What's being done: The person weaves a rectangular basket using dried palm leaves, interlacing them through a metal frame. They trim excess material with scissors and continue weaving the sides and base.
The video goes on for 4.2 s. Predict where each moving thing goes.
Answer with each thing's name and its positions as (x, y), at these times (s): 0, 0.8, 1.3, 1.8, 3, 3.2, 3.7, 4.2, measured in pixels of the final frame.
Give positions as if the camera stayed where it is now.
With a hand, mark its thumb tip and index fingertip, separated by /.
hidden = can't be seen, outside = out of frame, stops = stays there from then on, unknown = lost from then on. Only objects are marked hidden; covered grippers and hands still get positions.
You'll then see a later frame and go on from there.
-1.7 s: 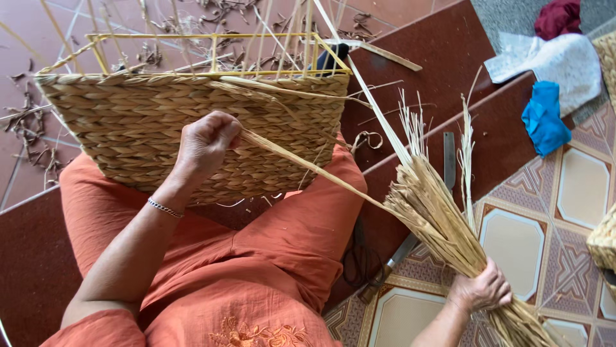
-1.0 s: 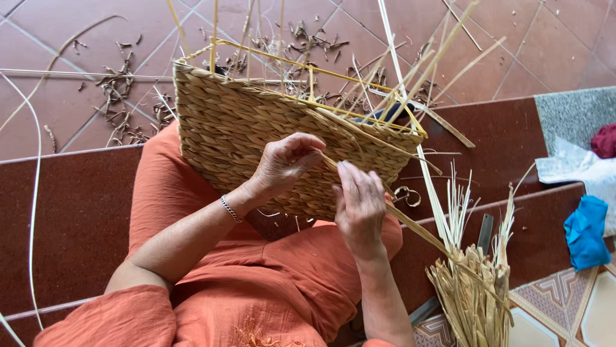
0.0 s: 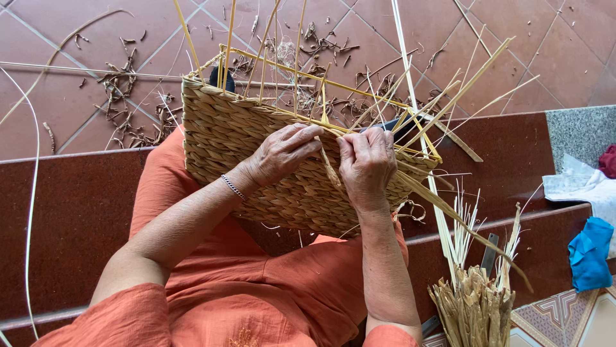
long dried palm leaf strand: (433, 198) (436, 212) (446, 227) (445, 221) (457, 218) (481, 199) (534, 213) (479, 215)
left hand: (311, 157)/(318, 143) (338, 135)/(352, 127) (358, 140)/(356, 132) (353, 144)/(362, 136) (364, 130)/(372, 129) (352, 146)/(372, 134) (373, 151)/(368, 139) (359, 149)/(367, 140)
right hand: (336, 139)/(347, 139) (379, 142)/(384, 137) (383, 148)/(385, 147) (375, 139)/(386, 142) (387, 165)/(396, 158) (389, 144)/(401, 143) (396, 133)/(410, 135) (390, 142)/(402, 143)

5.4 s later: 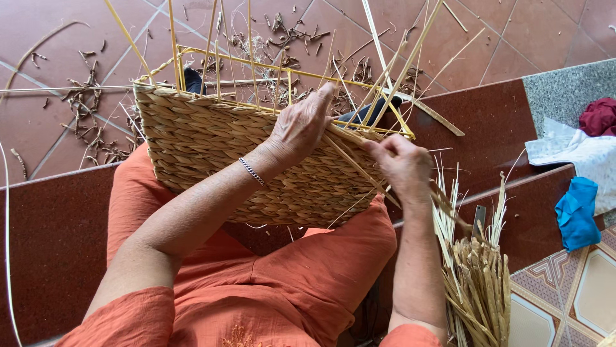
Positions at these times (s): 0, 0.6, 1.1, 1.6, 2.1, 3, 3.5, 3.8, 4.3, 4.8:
long dried palm leaf strand: (433, 193) (413, 175) (472, 218) (408, 177) (379, 158) (369, 163) (500, 204) (481, 190) (488, 179) (451, 189)
left hand: (327, 117)/(326, 95) (343, 124)/(345, 121) (347, 147)/(349, 138) (341, 138)/(342, 129) (337, 128)/(336, 123) (350, 121)/(355, 115) (357, 147)/(359, 135) (363, 134)/(363, 123) (345, 142)/(346, 136) (354, 111)/(351, 98)
right hand: (368, 146)/(382, 157) (345, 164)/(355, 153) (359, 134)/(369, 132) (357, 135)/(363, 132) (348, 129)/(364, 135) (369, 163)/(379, 159) (402, 135)/(404, 133) (399, 143)/(401, 145) (363, 126)/(383, 131) (386, 148)/(393, 156)

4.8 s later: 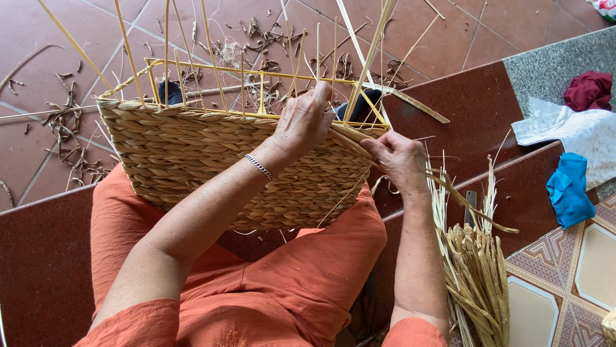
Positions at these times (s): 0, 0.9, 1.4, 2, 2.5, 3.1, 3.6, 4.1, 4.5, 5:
woven rectangular basket on metal frame: (233, 162) (231, 163) (229, 161) (229, 162) (253, 158) (270, 147) (275, 140) (265, 146) (255, 149) (266, 149)
long dried palm leaf strand: (433, 178) (469, 185) (392, 168) (420, 196) (387, 161) (399, 152) (399, 152) (399, 152) (398, 172) (388, 171)
left hand: (330, 110)/(325, 96) (340, 141)/(353, 125) (347, 127)/(344, 122) (342, 123)/(336, 122) (235, 117)/(232, 112) (153, 92)/(162, 99) (153, 78)/(149, 77) (338, 140)/(348, 117) (348, 124)/(347, 122) (344, 112)/(341, 112)
right hand: (366, 143)/(374, 150) (370, 139)/(368, 131) (373, 125)/(378, 126) (358, 138)/(373, 147) (381, 130)/(393, 138) (402, 122)/(412, 135) (403, 118)/(410, 129) (408, 133)/(419, 137) (443, 171)/(447, 182) (485, 227)/(486, 227)

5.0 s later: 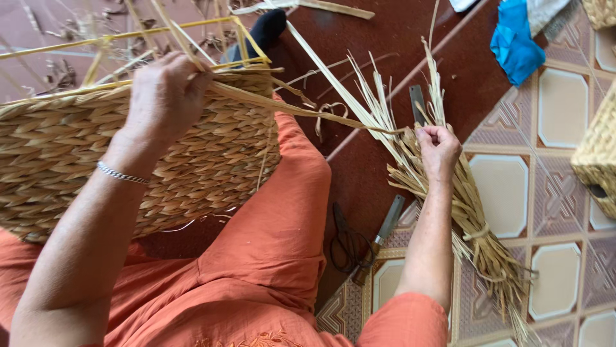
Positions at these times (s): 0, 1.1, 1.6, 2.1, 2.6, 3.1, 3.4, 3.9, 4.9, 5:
woven rectangular basket on metal frame: (130, 154) (159, 132) (159, 131) (162, 134) stops
long dried palm leaf strand: (303, 112) (420, 40) (385, 40) (360, 74) (362, 70) (370, 75) (326, 78) (325, 78) (348, 82) (358, 80)
left hand: (204, 73)/(201, 74) (262, 71)/(280, 50) (279, 54)/(275, 48) (271, 39)/(265, 39) (276, 49)/(276, 32) (290, 63)/(298, 39) (304, 70)/(300, 45) (293, 57)/(289, 50) (293, 53)/(293, 49) (294, 56)/(296, 52)
right hand: (419, 130)/(421, 129) (313, 35)/(316, 29) (302, 48)/(307, 40) (296, 61)/(308, 67) (298, 81)/(308, 62) (316, 55)/(311, 48) (311, 42)/(311, 36) (304, 53)/(313, 52) (409, 96)/(411, 96) (437, 86)/(438, 81)

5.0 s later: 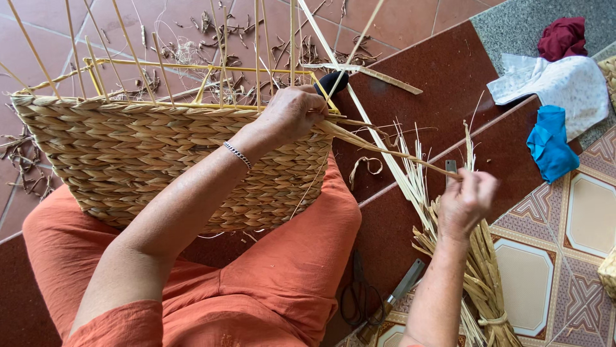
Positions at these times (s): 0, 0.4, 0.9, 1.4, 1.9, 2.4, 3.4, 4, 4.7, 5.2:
woven rectangular basket on metal frame: (178, 160) (181, 159) (180, 158) (183, 158) (183, 158) (179, 158) (184, 148) (181, 145) (191, 141) (191, 143)
long dried palm leaf strand: (380, 149) (353, 162) (327, 174) (330, 164) (358, 158) (335, 141) (359, 107) (384, 115) (472, 113) (196, 91)
left hand: (321, 116)/(323, 113) (318, 121)/(323, 115) (314, 101)/(321, 98) (330, 115)/(328, 110) (323, 115)/(325, 110) (321, 127)/(345, 104) (328, 110)/(334, 104) (322, 108)/(327, 91) (350, 131)/(355, 90) (318, 101)/(327, 96)
right hand: (460, 174)/(461, 169) (364, 133)/(365, 125) (324, 130)/(330, 122) (335, 131)/(343, 124) (335, 110)/(321, 110) (337, 107)/(335, 111) (383, 103)/(378, 104) (434, 107)/(430, 110) (564, 113)/(558, 113) (342, 129)/(340, 131)

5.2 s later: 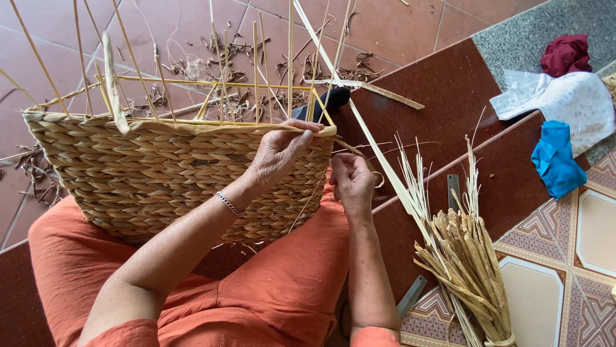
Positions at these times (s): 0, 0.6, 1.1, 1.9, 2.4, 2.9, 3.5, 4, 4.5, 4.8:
long dried palm leaf strand: (193, 125) (206, 114) (322, 237) (304, 228) (305, 229) (305, 229) (300, 229) (303, 231) (293, 230) (292, 229)
left hand: (308, 134)/(318, 128) (300, 135)/(311, 133) (317, 180)/(332, 165) (308, 118)/(308, 113) (301, 127)/(300, 127) (301, 133)/(305, 134) (338, 125)/(341, 112) (396, 122)/(412, 118) (198, 176)/(200, 171) (189, 197)/(190, 189)
right hand: (334, 158)/(333, 159) (345, 128)/(347, 133) (346, 125)/(353, 124) (343, 126)/(333, 129) (330, 130)/(328, 128) (329, 127)/(327, 127) (327, 134)/(337, 127) (343, 134)/(356, 130) (358, 122)/(354, 125) (354, 145)/(362, 137)

